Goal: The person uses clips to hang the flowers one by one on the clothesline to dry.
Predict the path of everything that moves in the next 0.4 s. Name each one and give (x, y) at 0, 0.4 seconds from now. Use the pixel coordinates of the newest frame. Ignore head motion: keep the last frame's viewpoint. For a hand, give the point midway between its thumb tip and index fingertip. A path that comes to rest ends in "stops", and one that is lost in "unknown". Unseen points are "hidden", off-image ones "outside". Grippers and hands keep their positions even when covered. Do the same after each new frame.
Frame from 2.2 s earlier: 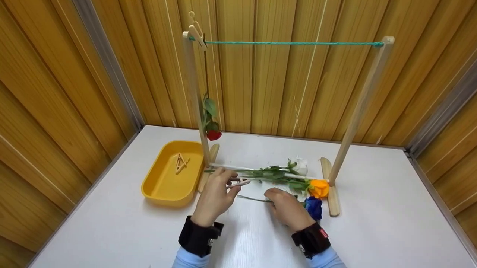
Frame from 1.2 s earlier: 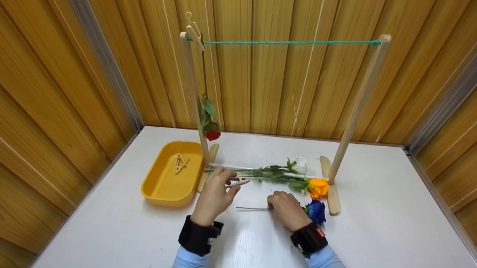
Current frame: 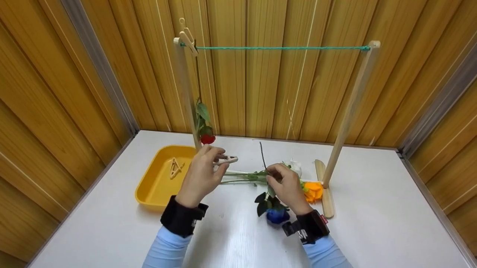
pink clothespin: (227, 160) (235, 144)
left hand: (232, 162) (237, 145)
right hand: (269, 177) (265, 168)

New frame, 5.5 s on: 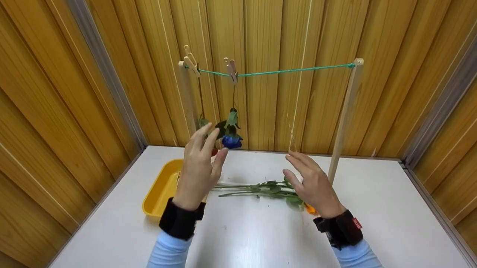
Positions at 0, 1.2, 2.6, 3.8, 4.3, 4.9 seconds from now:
beige clothespin: hidden (181, 184) hidden hidden hidden (187, 193)
left hand: (227, 141) (246, 197) (204, 184) unknown
right hand: (290, 167) (294, 200) (246, 191) (235, 192) (233, 196) (234, 198)

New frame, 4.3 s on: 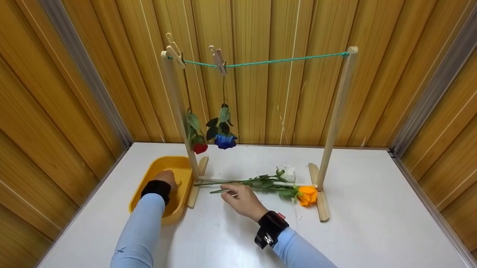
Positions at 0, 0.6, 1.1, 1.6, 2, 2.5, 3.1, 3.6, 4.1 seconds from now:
beige clothespin: hidden (173, 185) (177, 182) (213, 180) (240, 190) (258, 203) (253, 200) (256, 204) (246, 197)
left hand: (178, 186) (172, 190) (182, 182) (215, 185) (244, 195) (264, 205) (262, 201) (259, 210) (248, 201)
right hand: (225, 193) (226, 195) (228, 196) (236, 191) (252, 195) (264, 196) (258, 204) (261, 208) (270, 204)

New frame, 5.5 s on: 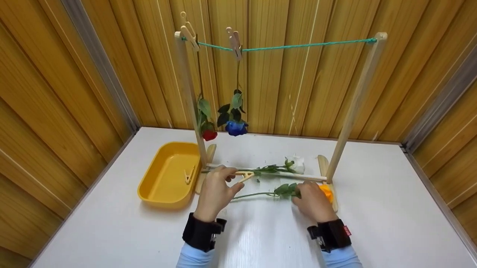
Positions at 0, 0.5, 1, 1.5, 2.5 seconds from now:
orange rose: (285, 192) (287, 193) (289, 198) (302, 192) (298, 164)
beige clothespin: (245, 176) (247, 177) (249, 177) (250, 174) (249, 154)
left hand: (245, 181) (247, 182) (248, 182) (251, 181) (251, 156)
right hand: (298, 200) (275, 198) (273, 204) (281, 184) (296, 158)

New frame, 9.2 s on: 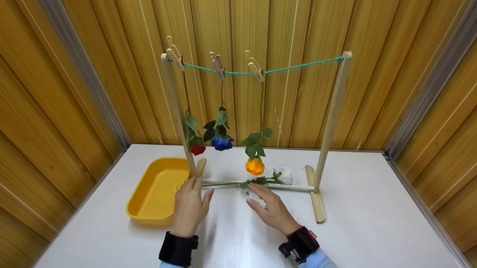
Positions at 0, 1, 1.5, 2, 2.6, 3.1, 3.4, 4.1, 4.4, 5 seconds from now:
beige clothespin: (178, 192) (178, 192) (178, 192) (179, 187) (181, 183) (187, 169) (208, 171) (237, 191) (243, 197) (247, 201)
left hand: (212, 186) (180, 180) (179, 185) (181, 195) (182, 188) (192, 180) (214, 178) (244, 196) (250, 200) (248, 206)
right hand: (253, 195) (231, 181) (224, 180) (221, 186) (221, 187) (229, 186) (235, 184) (246, 200) (249, 208) (256, 204)

